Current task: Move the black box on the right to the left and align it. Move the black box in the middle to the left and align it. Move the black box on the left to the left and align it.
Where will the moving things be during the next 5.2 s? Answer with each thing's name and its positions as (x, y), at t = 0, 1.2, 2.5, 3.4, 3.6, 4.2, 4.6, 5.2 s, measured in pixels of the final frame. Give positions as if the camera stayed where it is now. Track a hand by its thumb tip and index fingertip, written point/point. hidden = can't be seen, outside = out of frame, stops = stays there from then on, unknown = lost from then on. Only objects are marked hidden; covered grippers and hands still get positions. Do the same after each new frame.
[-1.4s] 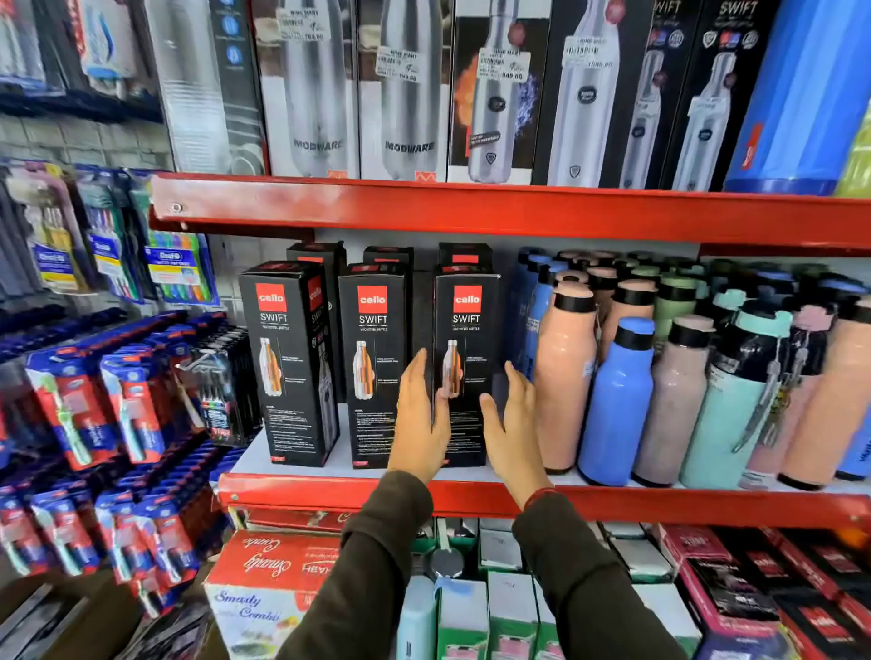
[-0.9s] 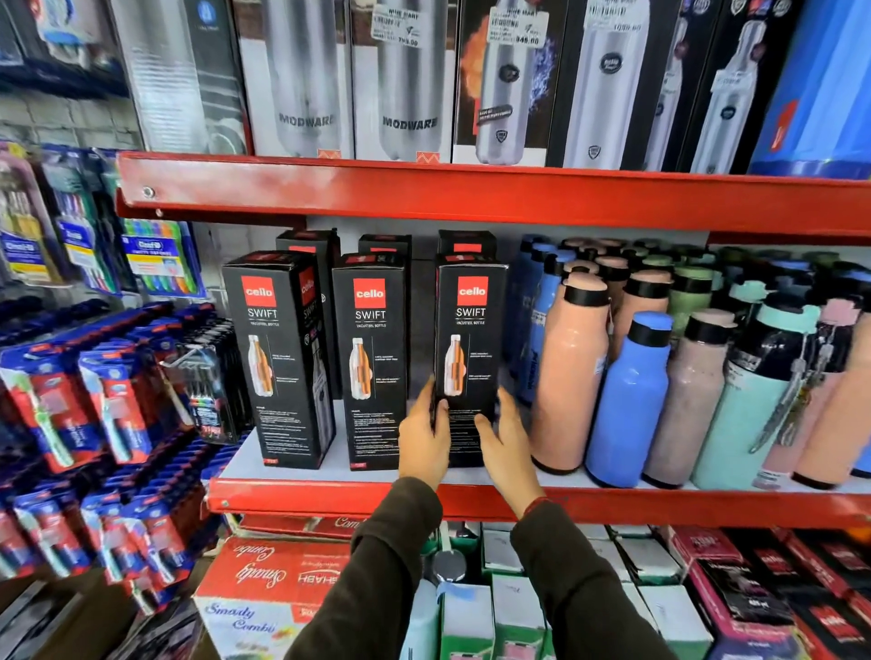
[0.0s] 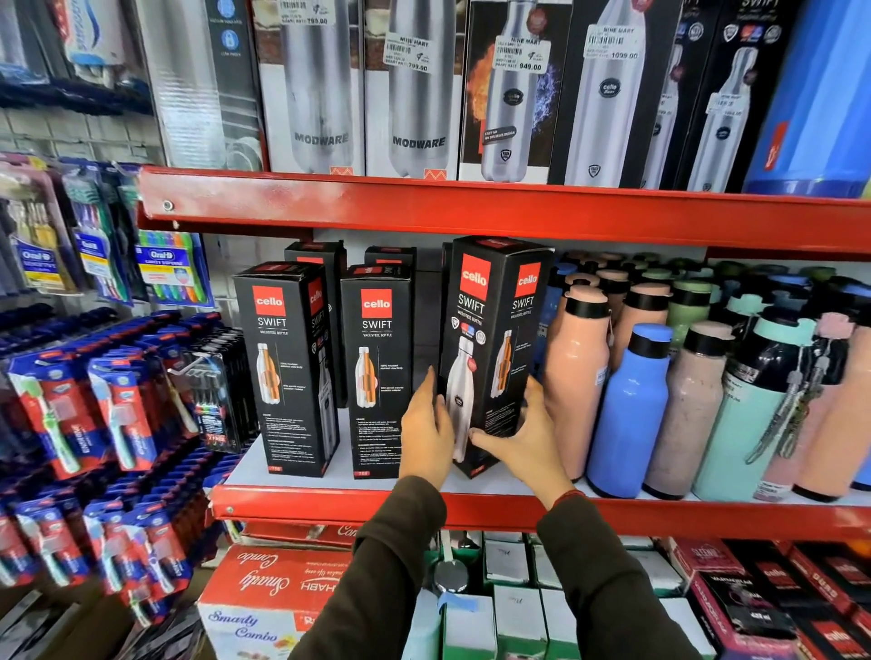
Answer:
black Cello Swift bottle box: (493, 357) (472, 370) stops
left hand: (440, 396)/(434, 369) (446, 419)/(436, 398) (351, 420)/(350, 399) (338, 413)/(332, 388) (343, 423)/(334, 394) (351, 424)/(344, 394) (350, 424)/(338, 399) (261, 419)/(258, 395)
right hand: (466, 432)/(505, 374) (484, 430)/(495, 373) (395, 435)/(409, 400) (363, 440)/(407, 380) (385, 430)/(402, 383) (395, 431)/(409, 389) (395, 434)/(400, 405) (303, 436)/(318, 400)

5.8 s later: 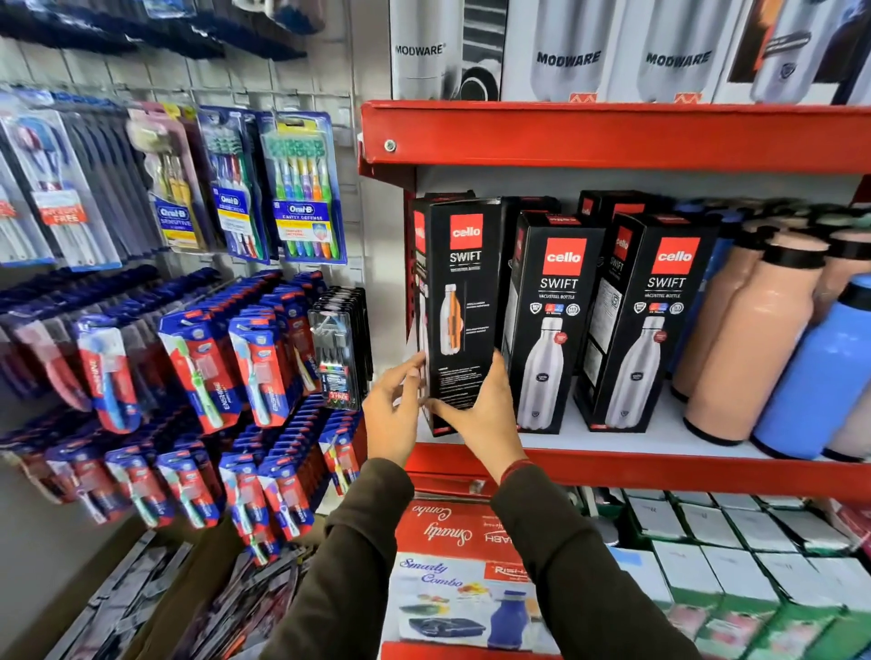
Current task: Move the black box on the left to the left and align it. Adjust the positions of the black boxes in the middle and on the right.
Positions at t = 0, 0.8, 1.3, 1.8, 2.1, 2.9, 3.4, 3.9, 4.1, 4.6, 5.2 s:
black Cello Swift bottle box: (550, 325) (550, 325) (550, 325) (550, 325) (550, 325) (550, 325) (547, 328) (552, 335) (556, 335) (565, 336) (565, 336)
black Cello Swift bottle box: (457, 314) (444, 320) (445, 322) (447, 329) (446, 331) stops
left hand: (416, 370)/(424, 357) (409, 380)/(411, 359) (415, 381)/(416, 361) (416, 391)/(414, 375) (413, 397)/(413, 379) (526, 387)/(505, 351) (512, 387)/(506, 372) (516, 402)/(507, 387) (518, 406)/(508, 390) (566, 414)/(564, 380) (614, 375)/(592, 360)
right hand: (424, 401)/(474, 347) (456, 403)/(475, 345) (465, 398)/(472, 345) (470, 398)/(472, 369) (473, 403)/(475, 374) (568, 386)/(582, 364) (566, 391)/(568, 377) (579, 408)/(577, 393) (582, 410)/(581, 395) (652, 407)/(651, 381) (654, 381)/(654, 368)

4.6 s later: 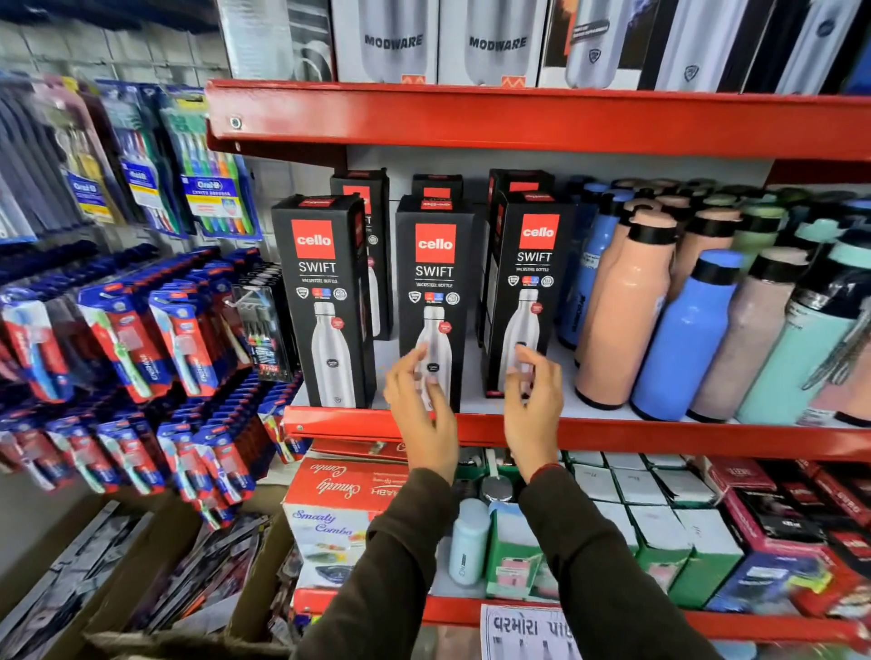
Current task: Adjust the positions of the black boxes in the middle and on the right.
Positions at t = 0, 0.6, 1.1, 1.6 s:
black Cello Swift bottle box: (525, 297) (524, 296) (530, 308) (537, 310)
left hand: (428, 377)/(425, 345) (498, 344)/(485, 331) (501, 359)/(493, 346) (508, 370)/(497, 355)
right hand: (516, 372)/(517, 348) (539, 350)/(546, 339) (545, 366)/(546, 353) (552, 375)/(550, 362)

